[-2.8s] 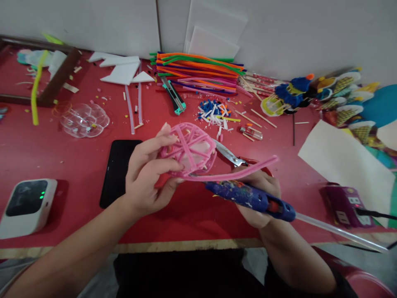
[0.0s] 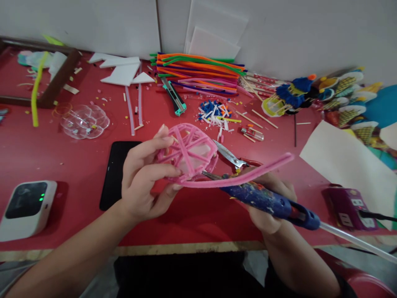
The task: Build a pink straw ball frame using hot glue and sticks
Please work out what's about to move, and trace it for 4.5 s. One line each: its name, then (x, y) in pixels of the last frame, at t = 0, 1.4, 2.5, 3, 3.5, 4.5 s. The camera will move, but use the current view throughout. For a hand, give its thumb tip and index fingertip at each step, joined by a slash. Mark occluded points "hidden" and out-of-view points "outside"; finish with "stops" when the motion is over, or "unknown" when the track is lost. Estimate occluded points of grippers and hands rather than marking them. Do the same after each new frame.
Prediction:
blue hot glue gun: (268, 201) (271, 197) (273, 188) (273, 169) (273, 160) (286, 167)
left hand: (180, 183)/(179, 175) (180, 184)/(179, 178) (179, 185)/(178, 176) (179, 186)/(178, 179) (181, 169)/(184, 165) (187, 171)/(189, 164)
right hand: (246, 191)/(244, 192) (246, 186)/(243, 185) (242, 181)/(243, 184) unknown

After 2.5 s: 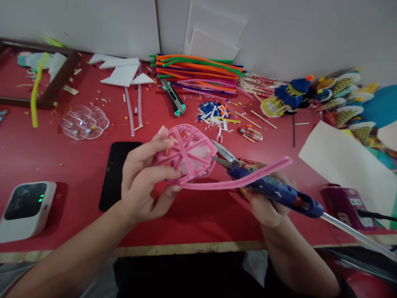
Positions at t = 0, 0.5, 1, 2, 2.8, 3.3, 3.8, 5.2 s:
blue hot glue gun: (272, 188) (272, 170) (272, 160) (283, 167) stops
left hand: (178, 185)/(178, 176) (179, 186)/(178, 180) (181, 169)/(184, 165) (187, 172)/(188, 164) (188, 176)/(190, 171) (183, 172)/(187, 171) (183, 172)/(190, 173) (188, 173)/(196, 166)

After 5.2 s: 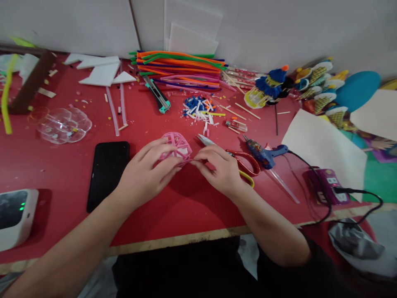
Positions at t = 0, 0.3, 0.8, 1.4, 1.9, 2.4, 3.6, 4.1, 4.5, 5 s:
pink round straw frame: (176, 148) (176, 149) (176, 149) (175, 149) (177, 152) (183, 160) (173, 156) (179, 156) stops
left hand: (175, 169)/(183, 161) (178, 168)/(182, 164) (177, 166)/(181, 163) (176, 165)/(181, 163) (177, 168)/(179, 153) (173, 165)/(176, 162) (132, 137)/(127, 140) (139, 141)/(134, 145) (121, 123)/(115, 140) (183, 69)/(185, 82)
right hand: (194, 161)/(191, 163) (194, 161)/(191, 163) (193, 158)/(192, 158) (193, 156)/(185, 147) (195, 157)/(185, 156) (196, 159)/(192, 155) (193, 164)/(185, 166) stops

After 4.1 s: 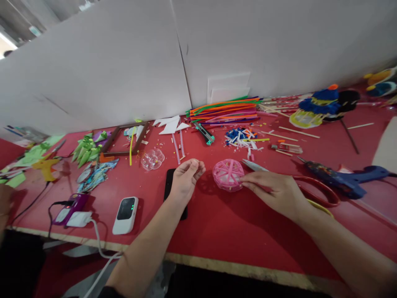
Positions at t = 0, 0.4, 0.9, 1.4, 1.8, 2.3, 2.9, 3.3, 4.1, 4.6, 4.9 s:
left hand: (200, 161)/(195, 165) (189, 151)/(184, 162) (226, 111)/(229, 118) (229, 128)/(229, 130) (232, 134)/(228, 137) (230, 134)/(230, 140) (226, 180)/(227, 176) (219, 181)/(226, 179) (227, 186)/(229, 183) (227, 186)/(229, 183) (225, 182)/(226, 183)
right hand: (245, 184)/(237, 182) (244, 183)/(235, 183) (246, 181)/(236, 182) (244, 181)/(232, 181) (243, 181)/(233, 180) (248, 176)/(239, 177) (249, 174)/(246, 172) (248, 177)/(244, 175) stops

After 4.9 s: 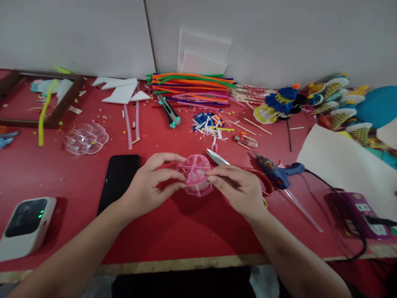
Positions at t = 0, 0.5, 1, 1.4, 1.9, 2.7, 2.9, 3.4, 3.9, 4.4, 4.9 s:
pink round straw frame: (195, 174) (193, 174) (192, 172) (187, 175) (188, 175) (187, 177) (186, 176) (185, 175) (186, 177) stops
left hand: (183, 181)/(184, 181) (188, 186)/(188, 183) (189, 186)/(182, 176) (192, 195)/(189, 157) (196, 197)/(187, 155) (194, 191)/(182, 156) (194, 189)/(183, 158) (193, 186)/(181, 160) (195, 190)/(182, 161) (193, 192)/(181, 160) (194, 195)/(185, 159)
right hand: (208, 178)/(204, 176) (207, 179)/(200, 178) (207, 179)/(200, 176) (204, 183)/(200, 181) (206, 181)/(202, 178) (207, 183)/(209, 186) (205, 184)/(208, 186) (205, 188)/(206, 192) (206, 190)/(206, 195) (207, 192)/(208, 197) (209, 183)/(211, 188)

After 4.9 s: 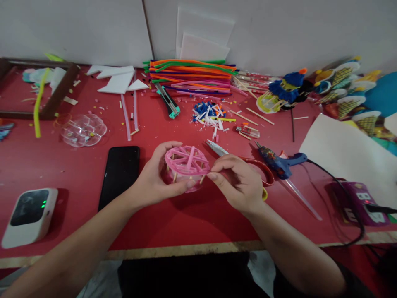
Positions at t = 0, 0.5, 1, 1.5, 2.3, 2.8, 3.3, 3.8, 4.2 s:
pink round straw frame: (187, 166) (188, 165) (196, 167) (196, 164) (194, 161) (194, 159) (193, 159) (190, 155) (189, 155)
left hand: (194, 185)/(184, 149) (195, 183)/(182, 154) (185, 171)/(188, 165) (185, 168)/(187, 165) (184, 169)/(187, 169) (184, 170)/(187, 171) (187, 171)/(188, 166) (183, 171)/(185, 165) (182, 167)/(181, 167)
right hand: (209, 173)/(210, 178) (208, 169)/(202, 168) (212, 163)/(207, 162) (211, 169)/(210, 170) (208, 166)/(210, 168) (208, 167)/(213, 166) (207, 167)/(212, 169) (203, 168)/(205, 171) (202, 169)/(203, 170)

